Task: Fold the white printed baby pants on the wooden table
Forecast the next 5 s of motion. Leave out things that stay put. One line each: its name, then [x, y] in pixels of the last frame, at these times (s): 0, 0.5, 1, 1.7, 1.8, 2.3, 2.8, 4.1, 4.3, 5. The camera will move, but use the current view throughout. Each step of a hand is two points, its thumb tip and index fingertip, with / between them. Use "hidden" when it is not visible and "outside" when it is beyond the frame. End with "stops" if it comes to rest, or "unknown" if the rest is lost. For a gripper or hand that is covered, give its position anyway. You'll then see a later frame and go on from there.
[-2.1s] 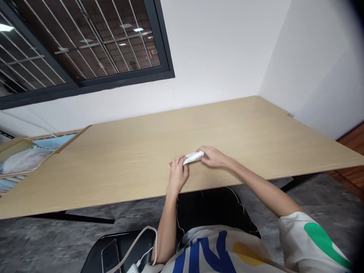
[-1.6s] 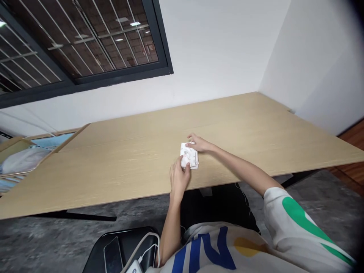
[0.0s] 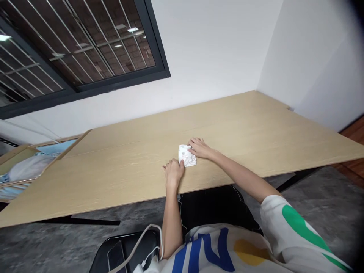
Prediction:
white printed baby pants: [187, 155] [257, 185] [296, 209] [222, 171] [208, 167] [194, 158] [194, 153] [186, 156] [183, 157] [179, 158]
left hand: [182, 161]/[180, 165] [245, 190]/[239, 188] [300, 214]/[303, 200] [184, 147]/[188, 145] [174, 147]/[183, 147] [172, 139]/[175, 134] [180, 142]/[177, 136] [197, 171]/[199, 176] [182, 175]/[184, 183] [188, 189]/[184, 177]
right hand: [189, 149]/[189, 147] [252, 165]/[251, 155] unknown

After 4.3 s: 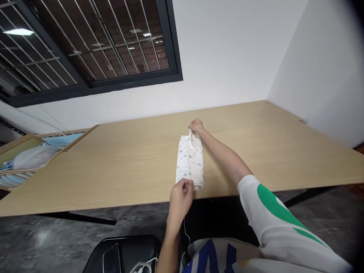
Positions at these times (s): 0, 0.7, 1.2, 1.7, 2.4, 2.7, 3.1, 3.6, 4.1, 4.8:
white printed baby pants: [191, 161] [188, 161] [189, 161] [189, 163] [189, 167] [191, 177] [190, 163] stops
left hand: [191, 180]/[193, 188] [196, 195]/[192, 182] [200, 198]/[197, 186] [197, 198]/[196, 186] [186, 202]/[192, 197] [184, 213]/[188, 206] [193, 191]/[189, 180] [201, 188]/[194, 175] [204, 189]/[196, 180] [203, 188]/[192, 176]
right hand: [190, 128]/[191, 124] [166, 160]/[163, 154] [181, 174]/[172, 168] [180, 144]/[179, 138] [191, 193]/[191, 182] [195, 208]/[194, 206] [189, 148]/[188, 147] [183, 158]/[180, 152] [183, 180]/[175, 174] [187, 158]/[183, 149]

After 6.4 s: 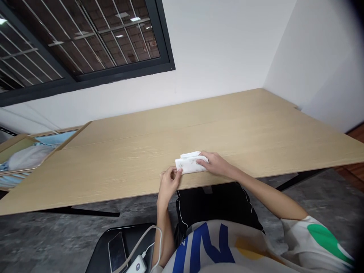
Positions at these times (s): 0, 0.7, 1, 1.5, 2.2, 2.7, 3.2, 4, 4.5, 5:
white printed baby pants: [191, 162] [191, 163] [191, 162] [191, 158] [194, 156] [192, 155] [194, 155] [265, 191] [314, 206] [305, 201]
left hand: [182, 169]/[181, 172] [181, 166]/[188, 157] [182, 165]/[186, 159] [183, 165]/[185, 158] [194, 167]/[188, 160] [203, 172]/[198, 165] [190, 165]/[186, 160] [255, 196]/[251, 189] [323, 230]/[316, 209] [308, 215]/[305, 196]
right hand: [198, 161]/[198, 161] [191, 163]/[188, 155] [196, 171]/[193, 154] [201, 159]/[192, 154] [191, 146]/[189, 136] [189, 163]/[182, 156] [196, 149]/[192, 141] [266, 173]/[266, 167] [310, 181]/[319, 178] [304, 181]/[312, 173]

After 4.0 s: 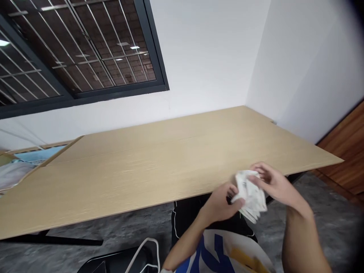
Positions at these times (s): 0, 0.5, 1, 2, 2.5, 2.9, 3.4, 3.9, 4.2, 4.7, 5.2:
white printed baby pants: [250, 195] [290, 205] [283, 202] [261, 192] [201, 170] [195, 167] [194, 168] [193, 164] [193, 161] [194, 161] [185, 165]
left hand: [242, 201]/[239, 194] [296, 225]/[291, 207] [285, 213]/[282, 197] [244, 176]/[245, 174] [166, 139]/[169, 141] [161, 140]/[163, 140] [171, 143]/[173, 144] [180, 147]/[178, 144] [211, 161]/[206, 163] [226, 182]/[221, 184] [190, 184]/[190, 193]
right hand: [249, 178]/[249, 173] [284, 183]/[292, 181] [279, 183]/[286, 176] [276, 186]/[271, 175] [225, 139]/[222, 135] [207, 137]/[210, 135] [204, 138]/[200, 138] [202, 140]/[198, 139] [201, 137]/[199, 137] [201, 137]/[200, 136] [188, 132]/[188, 129]

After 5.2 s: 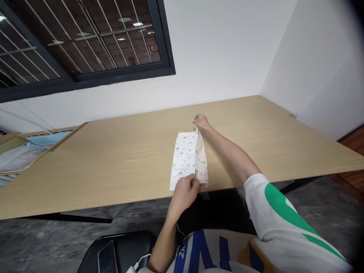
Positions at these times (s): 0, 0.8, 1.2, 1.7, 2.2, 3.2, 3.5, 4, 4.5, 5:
left hand: [196, 180]/[196, 190] [180, 188]/[178, 183] [193, 197]/[188, 192] [191, 198]/[189, 186] [193, 197]/[191, 185] [173, 194]/[173, 187] [194, 181]/[189, 170] [195, 182]/[190, 177] [195, 182]/[190, 171] [181, 171]/[184, 171]
right hand: [195, 123]/[195, 120] [165, 144]/[164, 139] [172, 192]/[161, 188] [176, 152]/[172, 146] [179, 141]/[176, 134] [190, 159]/[187, 158] [186, 141]/[185, 141] [177, 179]/[169, 172] [181, 158]/[176, 150] [190, 172]/[187, 160]

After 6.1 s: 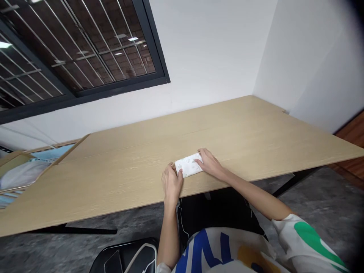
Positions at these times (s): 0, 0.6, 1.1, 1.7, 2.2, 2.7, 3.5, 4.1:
white printed baby pants: [189, 165] [189, 165] [190, 166] [188, 159] [187, 161] [190, 162] [191, 161] [289, 209]
left hand: [179, 169]/[173, 163] [189, 170]/[186, 161] [195, 175]/[185, 159] [183, 165]/[177, 159] [200, 174]/[191, 165] [204, 174]/[195, 166] [187, 168]/[185, 169] [287, 233]/[279, 206]
right hand: [197, 159]/[196, 153] [193, 171]/[190, 157] [198, 173]/[190, 156] [189, 148]/[189, 140] [180, 155]/[174, 147] [179, 158]/[175, 151] [192, 156]/[191, 151] [279, 180]/[285, 181]

